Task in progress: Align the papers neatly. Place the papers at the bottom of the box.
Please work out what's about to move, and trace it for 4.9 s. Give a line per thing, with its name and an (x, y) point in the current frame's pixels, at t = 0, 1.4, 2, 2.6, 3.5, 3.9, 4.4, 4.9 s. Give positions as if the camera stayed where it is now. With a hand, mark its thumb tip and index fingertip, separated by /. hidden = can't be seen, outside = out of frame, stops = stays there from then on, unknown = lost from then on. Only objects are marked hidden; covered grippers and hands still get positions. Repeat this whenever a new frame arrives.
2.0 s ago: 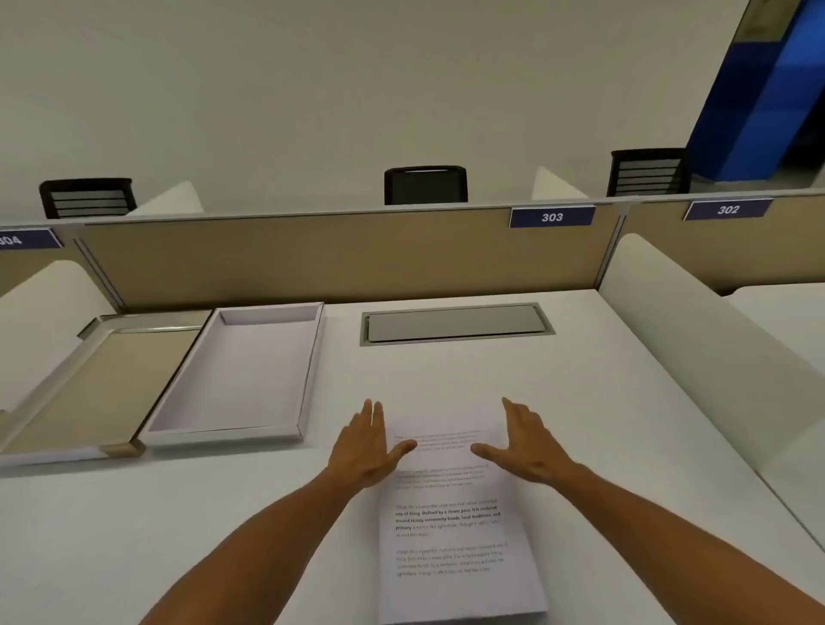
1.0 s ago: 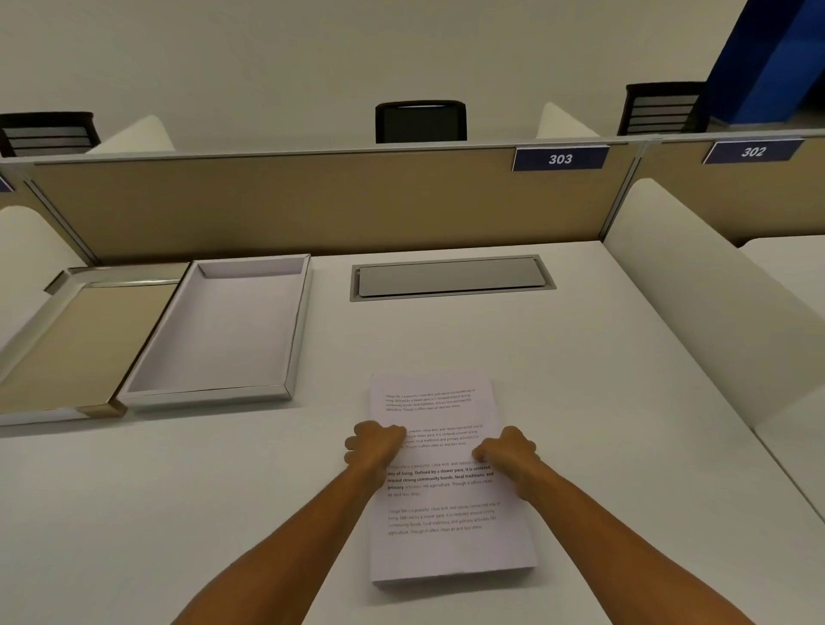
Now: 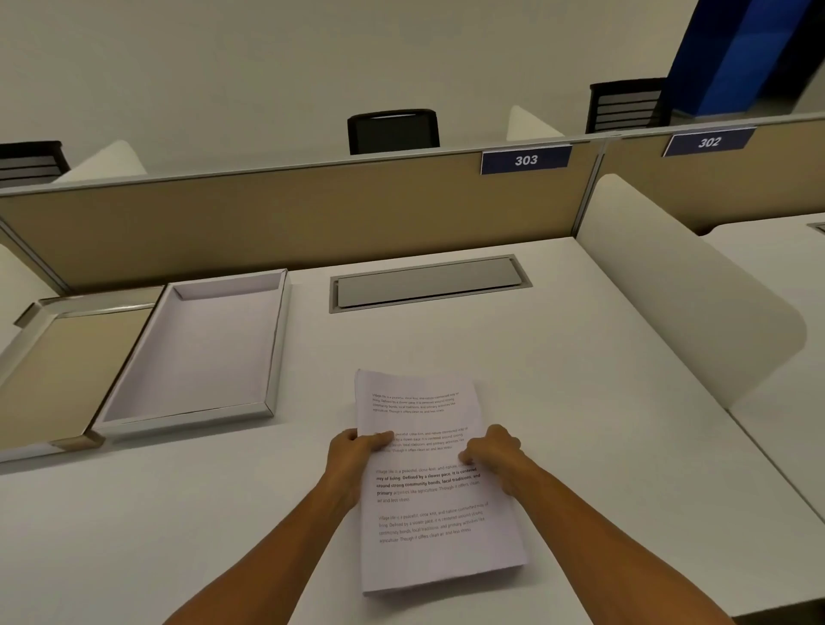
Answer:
stack of printed papers: (429, 472) (407, 423) (408, 421) (404, 419) (404, 409) (357, 399) (260, 392) (177, 340)
left hand: (395, 443)/(382, 439) (366, 412)/(342, 378) (373, 419)/(355, 394) (371, 416)/(355, 392) (369, 413)/(351, 392) (329, 399)/(314, 389) (222, 393)/(225, 396) (154, 336)/(149, 339)
right hand: (463, 460)/(481, 446) (444, 405)/(445, 396) (443, 410)/(452, 393) (450, 409)/(457, 387) (451, 404)/(448, 388) (404, 369)/(405, 371) (316, 354)/(316, 366) (241, 313)/(242, 319)

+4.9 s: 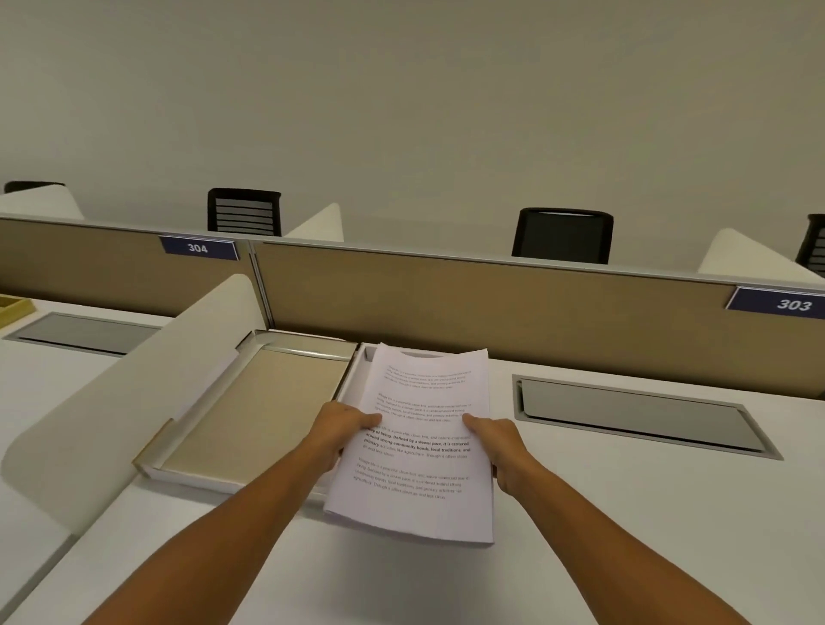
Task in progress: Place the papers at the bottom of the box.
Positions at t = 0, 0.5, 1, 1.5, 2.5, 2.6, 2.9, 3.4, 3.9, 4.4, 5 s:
stack of printed papers: (419, 438) (400, 411) (400, 421) (397, 421) (397, 422) (397, 422) (397, 421) (396, 421) (399, 422) stops
left hand: (382, 417)/(372, 416) (370, 400)/(362, 401) (370, 408)/(361, 411) (365, 410)/(357, 412) (368, 400)/(366, 407) (369, 400)/(367, 408) (370, 399)/(366, 406) (387, 396)/(370, 388) (383, 484)/(393, 431) (385, 490)/(398, 437) (385, 491)/(396, 442)
right hand: (466, 416)/(462, 421) (438, 401)/(438, 406) (434, 410)/(431, 415) (435, 411)/(430, 415) (434, 409)/(433, 410) (433, 409)/(434, 411) (431, 409)/(431, 413) (426, 399)/(436, 394) (425, 371)/(431, 362) (413, 374)/(424, 371) (408, 372)/(424, 377)

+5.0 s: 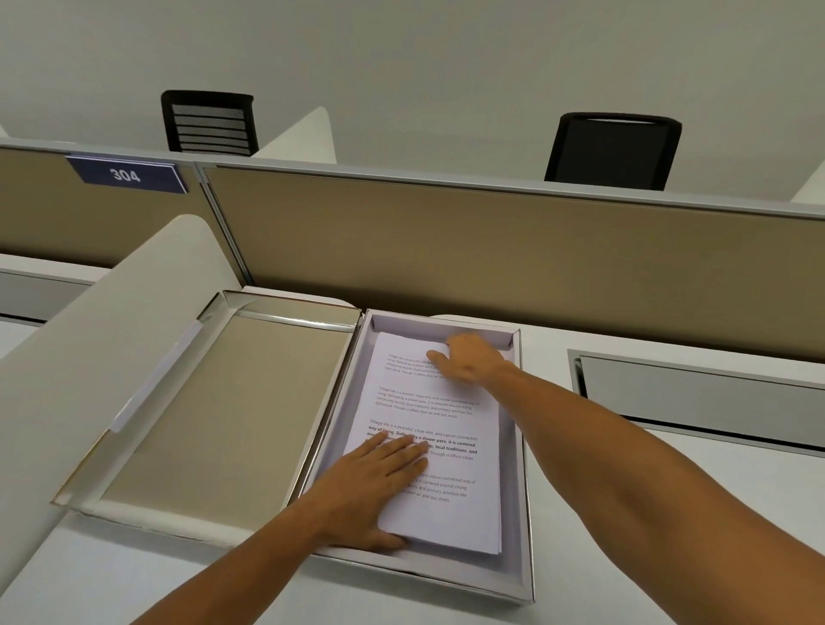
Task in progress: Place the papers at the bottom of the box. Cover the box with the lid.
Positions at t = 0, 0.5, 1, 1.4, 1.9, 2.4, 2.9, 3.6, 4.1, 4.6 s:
gold-edged box lid: (227, 412) (227, 412) (227, 412) (227, 412) (234, 420) (201, 410) (231, 390) (361, 391) (395, 416) (418, 432)
left hand: (412, 538)/(422, 458) (417, 548)/(429, 443) (304, 435)/(292, 394) (173, 486)/(109, 477) (146, 527)/(118, 519) (134, 494)/(46, 489) (208, 493)/(128, 447) (345, 555)/(290, 505) (310, 457)/(292, 452) (328, 474)/(314, 462)
right hand: (433, 353)/(453, 355) (444, 356)/(458, 326) (422, 367)/(435, 331) (334, 397)/(345, 352) (286, 457)/(296, 406) (223, 522)/(237, 487) (282, 543)/(238, 513) (385, 431)/(362, 418) (511, 472)/(498, 451) (542, 495)/(539, 480)

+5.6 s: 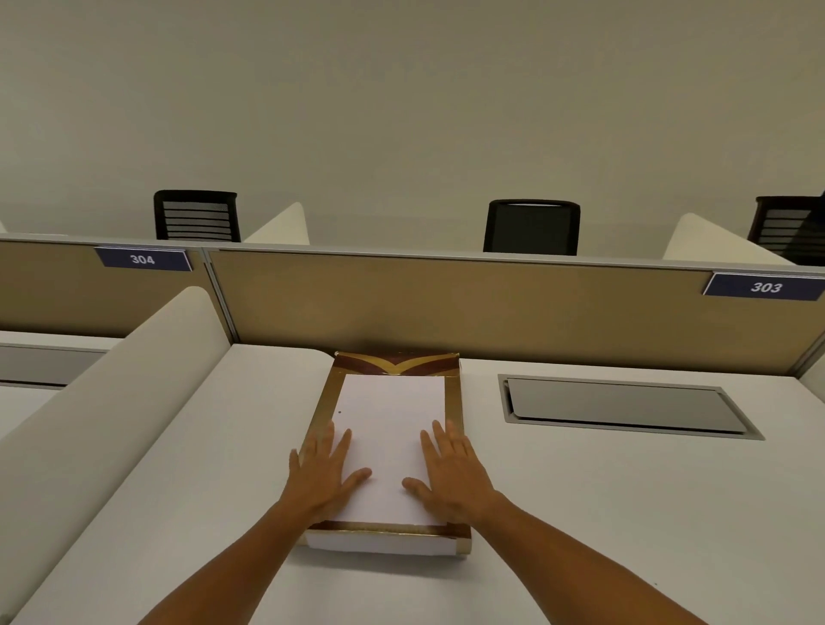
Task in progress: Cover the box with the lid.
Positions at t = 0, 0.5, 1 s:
left hand: (371, 462)/(346, 420) (386, 457)/(361, 430) (384, 463)/(359, 441)

